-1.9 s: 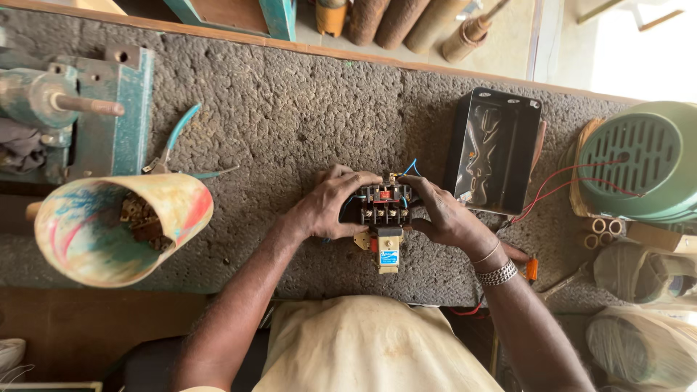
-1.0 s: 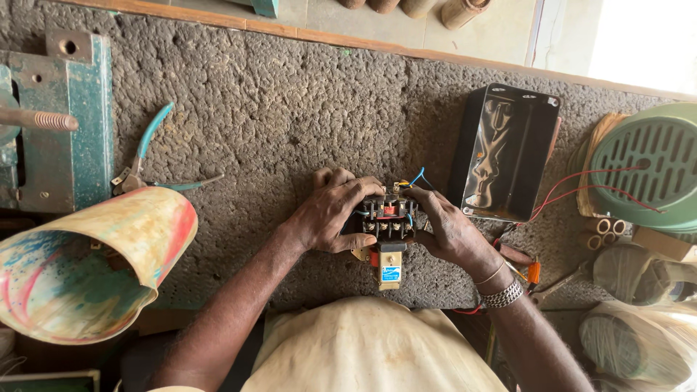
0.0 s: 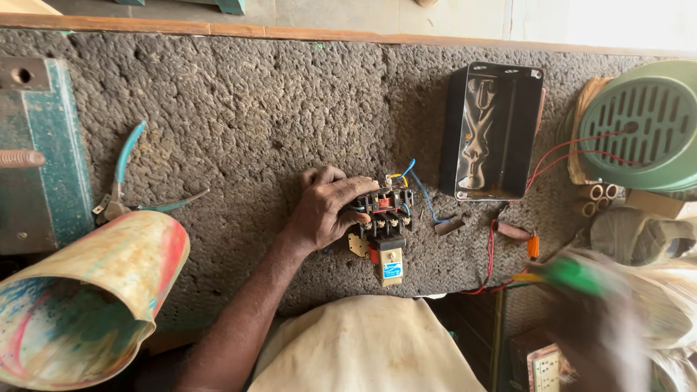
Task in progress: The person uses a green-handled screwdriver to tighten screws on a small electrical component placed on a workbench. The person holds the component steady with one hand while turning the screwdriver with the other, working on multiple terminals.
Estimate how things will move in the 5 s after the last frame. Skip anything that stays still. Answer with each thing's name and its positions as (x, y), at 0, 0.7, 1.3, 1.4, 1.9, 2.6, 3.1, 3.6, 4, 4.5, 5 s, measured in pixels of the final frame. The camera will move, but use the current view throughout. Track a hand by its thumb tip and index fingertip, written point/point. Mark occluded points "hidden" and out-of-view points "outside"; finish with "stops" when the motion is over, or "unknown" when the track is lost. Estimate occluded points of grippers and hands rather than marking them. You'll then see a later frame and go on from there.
green-handled screwdriver with yellow shaft: (550, 275) (535, 285) (476, 263) (473, 264) (472, 267) (465, 249) (458, 254) (462, 249) (469, 247) (456, 250) (530, 261)
right hand: (520, 284)/(525, 249) (508, 269)/(523, 251) (468, 258)/(562, 320) (459, 258)/(556, 317) (456, 264)/(549, 327) (470, 276)/(534, 285) (465, 288)/(513, 277) (461, 289)/(527, 286) (484, 275)/(541, 287) (477, 281)/(538, 268) (580, 279)/(621, 258)

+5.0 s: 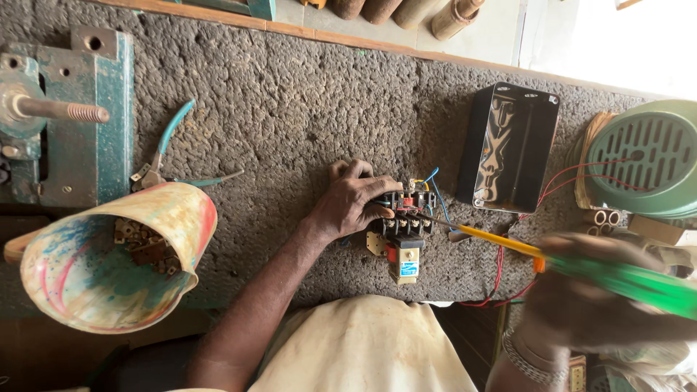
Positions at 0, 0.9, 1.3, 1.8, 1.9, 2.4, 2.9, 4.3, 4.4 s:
black electrical contactor with blue label: (405, 228) (408, 226) (407, 227) (411, 226) (409, 227) (410, 227) (408, 225) (401, 215) (401, 213)
green-handled screwdriver with yellow shaft: (550, 259) (488, 239) stops
left hand: (394, 219)/(399, 189) (398, 216)/(403, 187) (396, 215)/(401, 192) (383, 240)/(407, 187) (382, 241)/(406, 188) (386, 255)/(402, 188) (391, 252)/(401, 187) (370, 215)/(395, 181) (372, 215)/(395, 180)
right hand: (605, 269)/(643, 251) (429, 230)/(433, 207) (433, 225)/(433, 215) (436, 226)/(451, 191) (438, 227)/(448, 188) (437, 226)/(438, 191) (436, 224)/(436, 192) (377, 233)/(435, 205) (376, 232)/(436, 203)

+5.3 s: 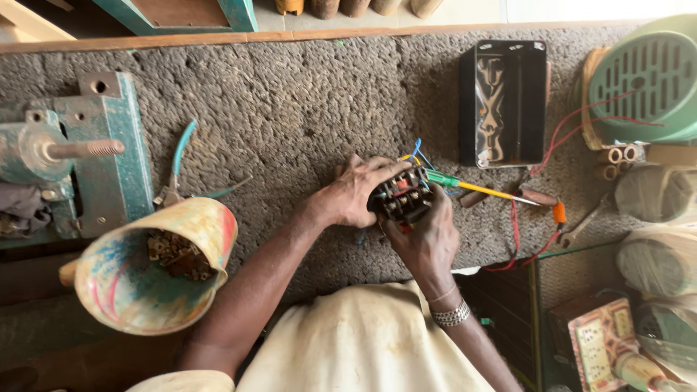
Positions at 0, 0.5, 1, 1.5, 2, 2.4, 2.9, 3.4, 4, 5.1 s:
black electrical contactor with blue label: (404, 197) (409, 210) stops
green-handled screwdriver with yellow shaft: (469, 186) (467, 194) (469, 193) (466, 194) (510, 186) (620, 249) (547, 222) (503, 214) (486, 212) (489, 202)
left hand: (368, 223)/(401, 168) (381, 213)/(397, 172) (395, 229)/(400, 173) (391, 220)/(397, 176) (389, 214)/(393, 175) (392, 241)/(391, 176) (391, 229)/(393, 174) (393, 228)/(383, 168) (392, 223)/(398, 172) (393, 221)/(382, 161)
right hand: (384, 220)/(435, 186) (467, 189)/(473, 173) (457, 199)/(468, 185) (460, 193)/(465, 178) (504, 187)/(510, 172) (622, 249)/(649, 227) (554, 227)/(687, 254) (507, 216)/(620, 228) (476, 218)/(577, 232) (506, 218)/(582, 214)

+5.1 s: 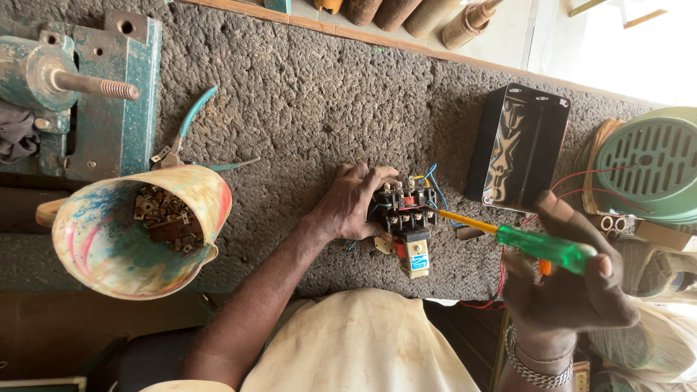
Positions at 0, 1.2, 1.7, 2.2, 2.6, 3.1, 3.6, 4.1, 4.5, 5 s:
green-handled screwdriver with yellow shaft: (501, 233) (501, 241) (494, 254) (473, 247) (451, 258) (466, 241) (479, 240) (478, 239) (458, 231) (454, 243)
left hand: (391, 233)/(395, 171) (385, 234)/(393, 180) (395, 239)/(403, 186) stops
right hand: (514, 252)/(598, 263) (527, 248)/(593, 246) (595, 306)/(542, 257) (518, 283)/(516, 242) (471, 301)/(530, 301) (494, 256)/(563, 273) (516, 255)/(541, 230) (524, 242)/(550, 211) (484, 247)/(547, 260) (490, 275)/(542, 241)

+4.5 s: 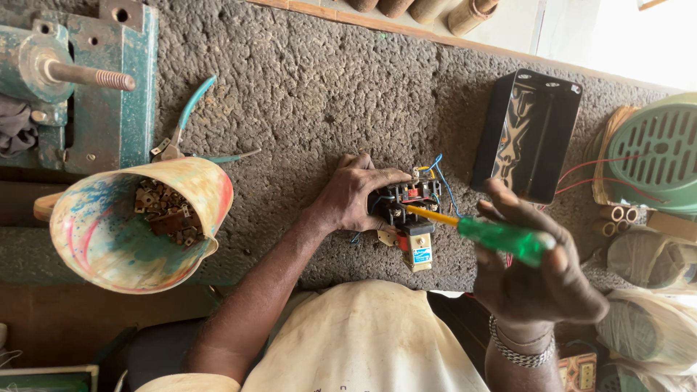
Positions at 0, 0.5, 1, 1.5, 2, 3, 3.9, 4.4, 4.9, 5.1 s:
green-handled screwdriver with yellow shaft: (463, 224) (457, 236) (451, 230) (460, 228) (450, 228) (439, 233) (441, 227) (467, 219) (482, 214) (486, 217)
left hand: (395, 231)/(408, 177) (394, 230)/(406, 177) (395, 230)/(407, 177) (393, 231)/(407, 177) (395, 233)/(408, 177) (393, 225)/(407, 176) (392, 231)/(403, 177) (388, 211)/(398, 180) (390, 204)/(410, 176) (379, 244)/(412, 172)
right hand: (490, 241)/(556, 255) (495, 270)/(550, 235) (473, 268)/(518, 252) (471, 250)/(512, 239) (523, 247)/(494, 205) (464, 290)/(484, 251) (525, 275)/(473, 262) (520, 174)/(514, 176) (459, 204)/(468, 203) (450, 222)/(459, 179)

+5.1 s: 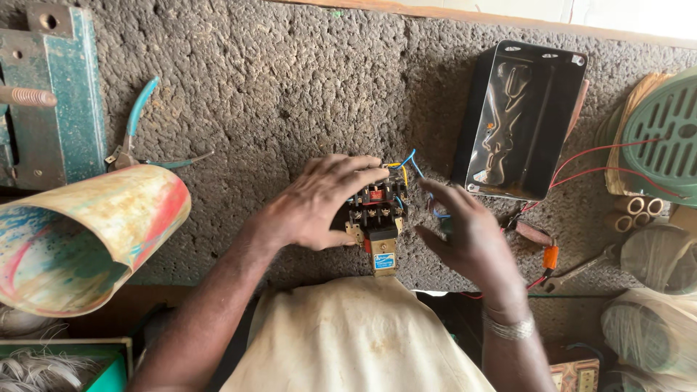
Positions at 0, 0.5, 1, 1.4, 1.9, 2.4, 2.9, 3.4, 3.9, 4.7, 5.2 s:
green-handled screwdriver with yellow shaft: (457, 221) (457, 221) (457, 221) (457, 221) (538, 285) (477, 302) (457, 266) (408, 264) (428, 251) (445, 250) (455, 252)
left hand: (349, 247)/(377, 173) (364, 237)/(386, 175) (362, 245)/(386, 175) (364, 245)/(388, 172) (377, 214)/(394, 177) (377, 204)/(393, 178) (360, 231)/(388, 176) (364, 227)/(388, 177) (362, 228)/(389, 179) (357, 232)/(386, 178) (358, 233)/(387, 176)
right hand: (414, 229)/(423, 182) (405, 219)/(404, 172) (410, 221)/(406, 168) (413, 223)/(406, 171) (502, 292)/(513, 279) outside (572, 377)/(511, 328) (503, 380)/(455, 302) (440, 295)/(500, 315) (476, 305)/(510, 324) (492, 298)/(508, 238)

